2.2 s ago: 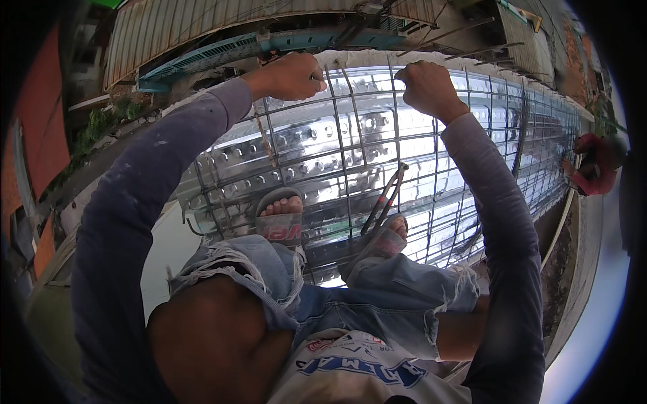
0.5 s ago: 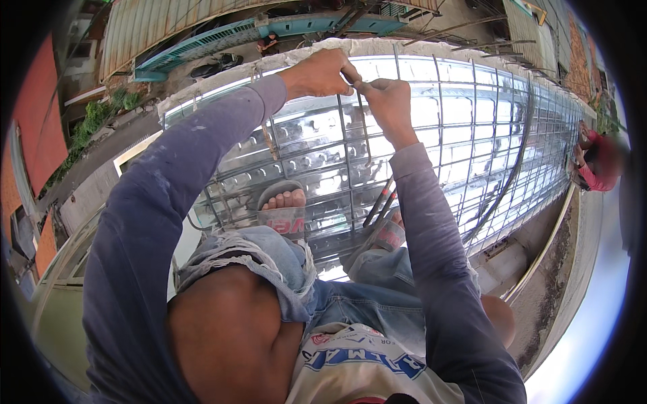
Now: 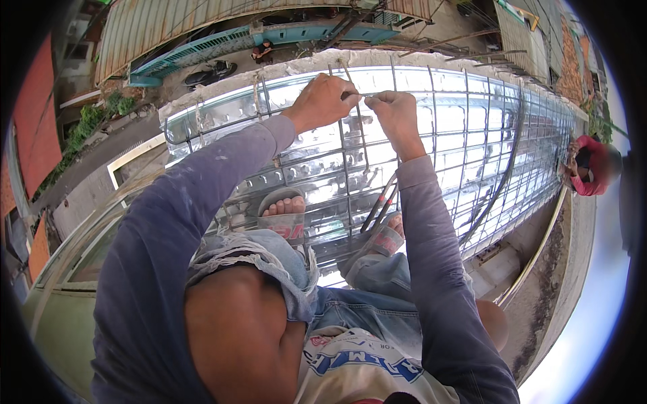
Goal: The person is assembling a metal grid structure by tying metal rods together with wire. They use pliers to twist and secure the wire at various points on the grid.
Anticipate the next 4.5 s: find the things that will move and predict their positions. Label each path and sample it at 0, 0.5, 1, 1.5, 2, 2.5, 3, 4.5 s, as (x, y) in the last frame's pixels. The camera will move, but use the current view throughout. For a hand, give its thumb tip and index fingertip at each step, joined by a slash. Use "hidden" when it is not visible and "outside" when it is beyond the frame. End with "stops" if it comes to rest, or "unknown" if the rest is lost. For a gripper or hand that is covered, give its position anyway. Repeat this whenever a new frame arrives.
red-handled pliers: (382, 200) (382, 200) (382, 200) (382, 200) (382, 200) (382, 200) (382, 200) (375, 98)
short piece of tie wire: (362, 95) (362, 80) (359, 99) (343, 112) (350, 102) (354, 95) stops
left hand: (355, 100)/(352, 98) (349, 103)/(347, 100) (350, 94)/(345, 95) (357, 92)/(350, 91) (353, 109)/(353, 114) (351, 84)/(350, 93) (368, 86)/(356, 93) (360, 113)/(366, 107)
right hand: (370, 100)/(370, 105) (376, 75)/(377, 77) (368, 107)/(366, 110) (341, 116)/(340, 113) (357, 97)/(364, 101) (361, 100)/(364, 100) (399, 175)/(405, 182) (415, 102)/(401, 94)

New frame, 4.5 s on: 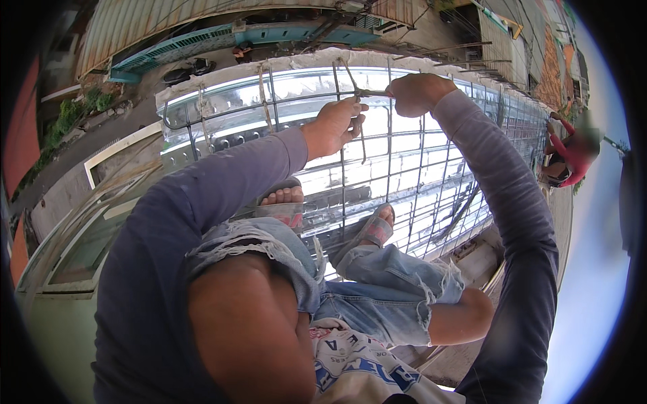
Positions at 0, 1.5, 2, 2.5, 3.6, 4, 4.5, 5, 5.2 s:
red-handled pliers: (387, 93) (386, 78) (386, 88) (391, 98) (390, 77) (393, 91) (394, 86) (390, 84) (395, 101)
left hand: (358, 108)/(363, 104) (368, 142)/(358, 139) stops
right hand: (410, 101)/(396, 94) (417, 86)/(411, 74) (413, 96)/(408, 92) (418, 125)/(423, 118) (423, 73)/(424, 67) (432, 107)/(425, 92) (420, 88)/(426, 83) (423, 92)/(415, 74) (415, 123)/(423, 119)

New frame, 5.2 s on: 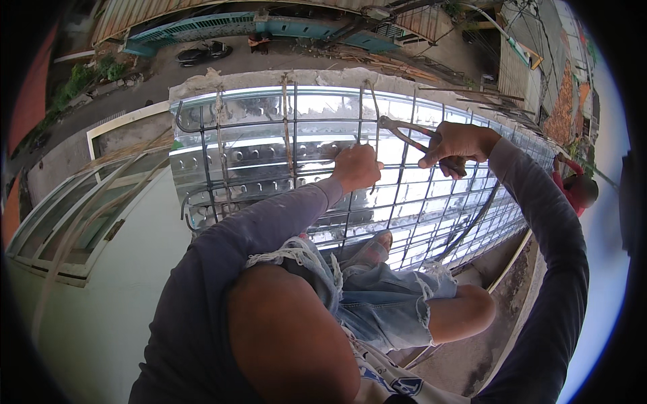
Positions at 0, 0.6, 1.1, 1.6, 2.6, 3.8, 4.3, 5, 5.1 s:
red-handled pliers: (417, 139) (423, 194) (418, 207) (426, 211) stops
short piece of tie wire: hidden hidden hidden hidden (413, 156) (413, 159) (374, 146) stops
left hand: (380, 165)/(369, 167) (383, 167)/(381, 162) (401, 167)/(403, 167) (389, 159)/(390, 157) (420, 140)/(414, 144) (340, 169)/(333, 159) (333, 164)/(329, 154) (357, 179)/(348, 171) (356, 177)/(347, 173)
right hand: (432, 163)/(439, 160) (439, 211)/(417, 211) (430, 240)/(421, 201) (430, 216)/(438, 199) (416, 175)/(403, 167) (424, 157)/(421, 157) (389, 145)/(383, 138) (388, 147)/(383, 141) (389, 148)/(386, 143)

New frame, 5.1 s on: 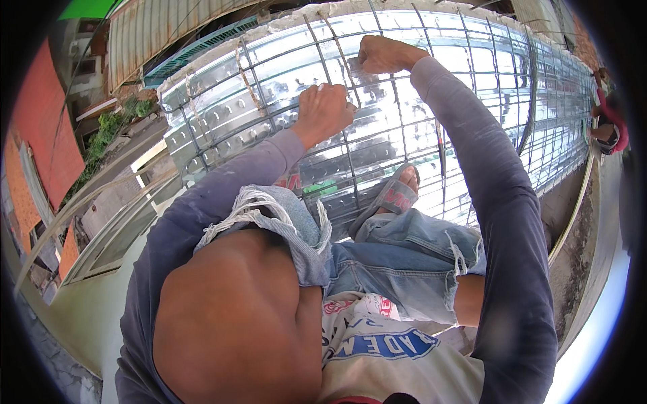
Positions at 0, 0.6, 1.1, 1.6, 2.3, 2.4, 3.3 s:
short piece of tie wire: (357, 74) (352, 94) (351, 95) (344, 94) (349, 93) (353, 94) (354, 85)
left hand: (346, 108)/(336, 107) (352, 87)/(340, 96) (358, 89)/(345, 89) (355, 87)/(346, 89) (353, 103)/(355, 107) (351, 105)/(353, 109) (354, 79)/(346, 90)
right hand: (372, 67)/(371, 66) (359, 92)/(355, 97) (353, 100)/(348, 104) (331, 101)/(334, 97) (350, 93)/(360, 96) (355, 92)/(364, 93) (437, 135)/(452, 117)

